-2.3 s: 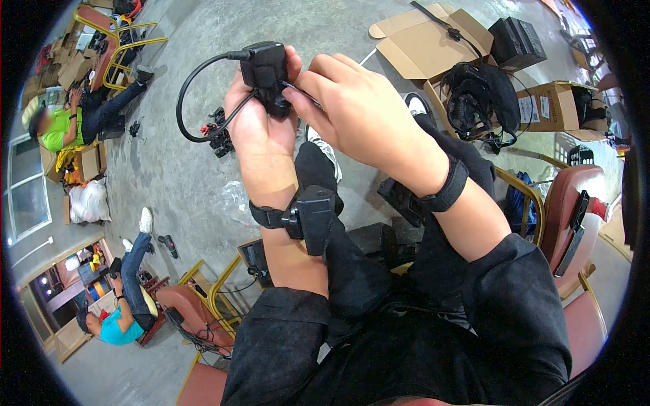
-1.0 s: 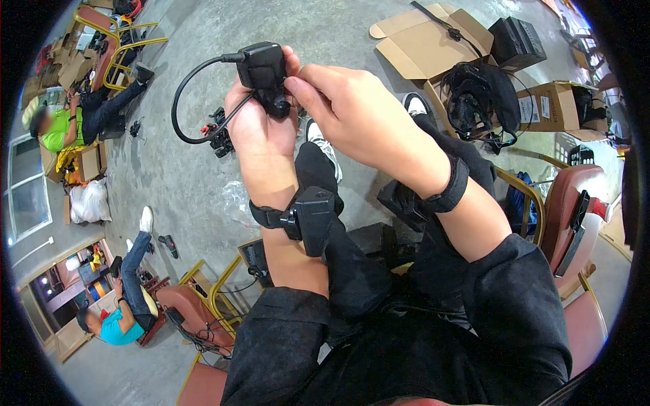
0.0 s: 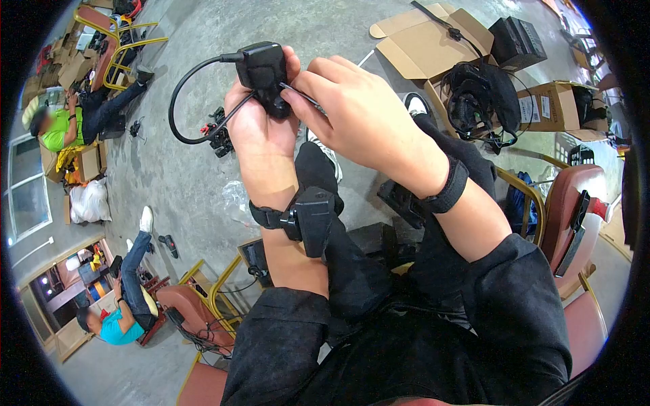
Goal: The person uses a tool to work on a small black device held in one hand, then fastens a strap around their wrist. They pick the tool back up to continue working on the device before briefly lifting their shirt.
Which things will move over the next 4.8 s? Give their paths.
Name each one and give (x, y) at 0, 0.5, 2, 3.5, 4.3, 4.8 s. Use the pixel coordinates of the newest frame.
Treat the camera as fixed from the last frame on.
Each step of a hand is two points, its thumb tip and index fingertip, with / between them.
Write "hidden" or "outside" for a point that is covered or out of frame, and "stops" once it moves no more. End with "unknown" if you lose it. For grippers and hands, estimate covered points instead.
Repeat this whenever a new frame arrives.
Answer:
left hand: (244, 71)/(264, 55) (247, 70)/(267, 55) (247, 73)/(264, 69) (242, 76)/(263, 66) (247, 70)/(256, 65) (251, 72)/(252, 65)
right hand: (293, 102)/(309, 93) (292, 101)/(304, 92) (292, 103)/(293, 79) (294, 104)/(296, 82) (297, 103)/(299, 87) (293, 105)/(298, 92)

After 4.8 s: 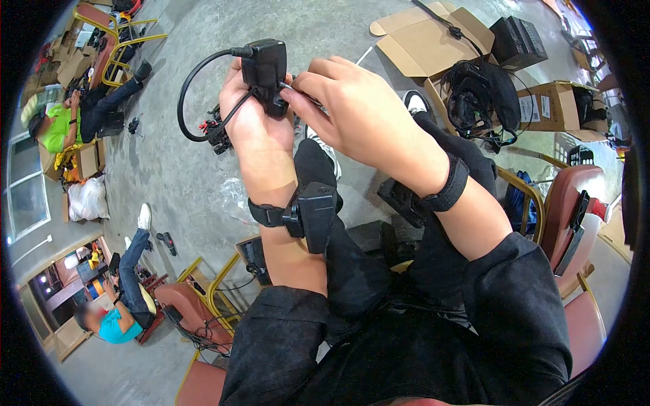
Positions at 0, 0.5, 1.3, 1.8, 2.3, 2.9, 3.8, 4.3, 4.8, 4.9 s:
small black device with looped cable: (265, 72) (267, 72) (253, 76) (236, 82) (240, 79) (246, 76) (251, 74) stops
metal hex key: (310, 99) (313, 96) (312, 91) (290, 88) (288, 87) (286, 92) (293, 91) (296, 97) stops
left hand: (250, 67)/(251, 61) (255, 69)/(257, 58) (244, 72)/(272, 65) (237, 66)/(249, 72) (238, 75)/(255, 72) (240, 76)/(257, 69) (252, 73)/(263, 68) (242, 75)/(258, 71) (238, 72)/(259, 62) (236, 73)/(256, 64)
right hand: (293, 101)/(298, 87) (295, 97)/(299, 87) (287, 90)/(292, 106) (283, 99)/(280, 125) (287, 103)/(285, 80) (299, 105)/(289, 77) (294, 104)/(292, 77) stops

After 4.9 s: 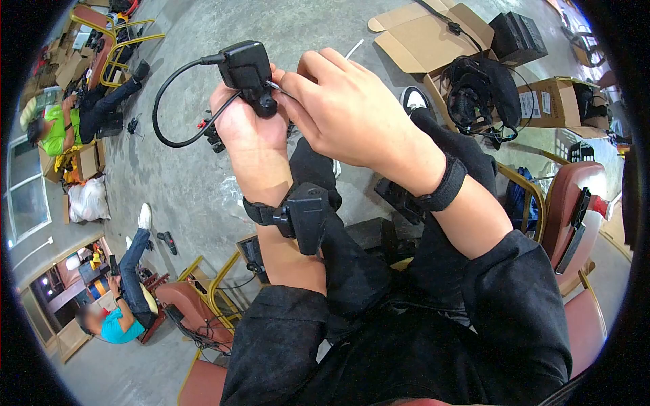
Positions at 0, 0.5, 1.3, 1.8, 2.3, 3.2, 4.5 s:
small black device with looped cable: (247, 73) (248, 72) (248, 72) (252, 74) (259, 79) (289, 49) (274, 55)
metal hex key: (289, 95) (301, 92) (299, 93) (284, 89) (280, 94) (303, 67) (292, 76)
left hand: (230, 72)/(249, 63) (234, 67)/(248, 61) (230, 73)/(255, 64) (237, 73)/(252, 66) (240, 73)/(254, 67) (266, 54)/(282, 46) (259, 60)/(272, 51)
right hand: (295, 102)/(288, 78) (288, 100)/(281, 76) (282, 105)/(287, 93) (284, 103)/(287, 85) (280, 103)/(283, 102) (307, 73)/(307, 64) (284, 83)/(285, 73)

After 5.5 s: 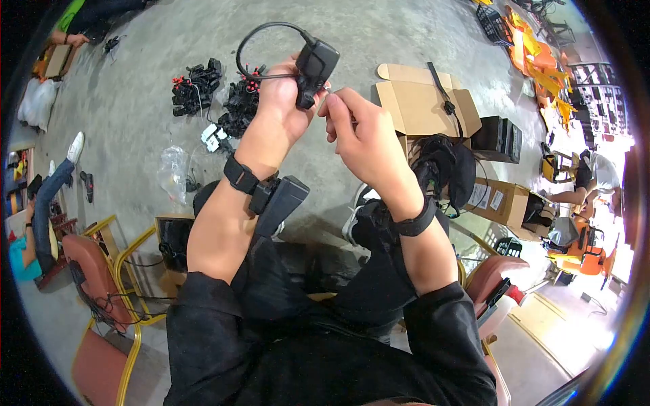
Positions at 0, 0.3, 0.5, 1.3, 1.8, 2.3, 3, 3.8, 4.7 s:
metal hex key: (329, 92) (328, 99) (332, 103) (334, 105) (334, 107) (329, 95) (326, 94) (327, 97) (330, 99)
left hand: (302, 64)/(314, 59) (303, 64)/(312, 58) (307, 64)/(311, 56) (302, 59)/(316, 55) (306, 62)/(314, 54) (308, 66)/(321, 58) (300, 60)/(318, 61) (293, 59)/(311, 57) (294, 53)/(310, 55)
right hand: (328, 104)/(327, 110) (321, 106)/(327, 105) (323, 107)/(329, 101) (324, 108)/(329, 99) (327, 105)/(336, 105) (327, 105)/(328, 105) (327, 99)/(314, 119) (328, 102)/(328, 106) (325, 105)/(331, 97)

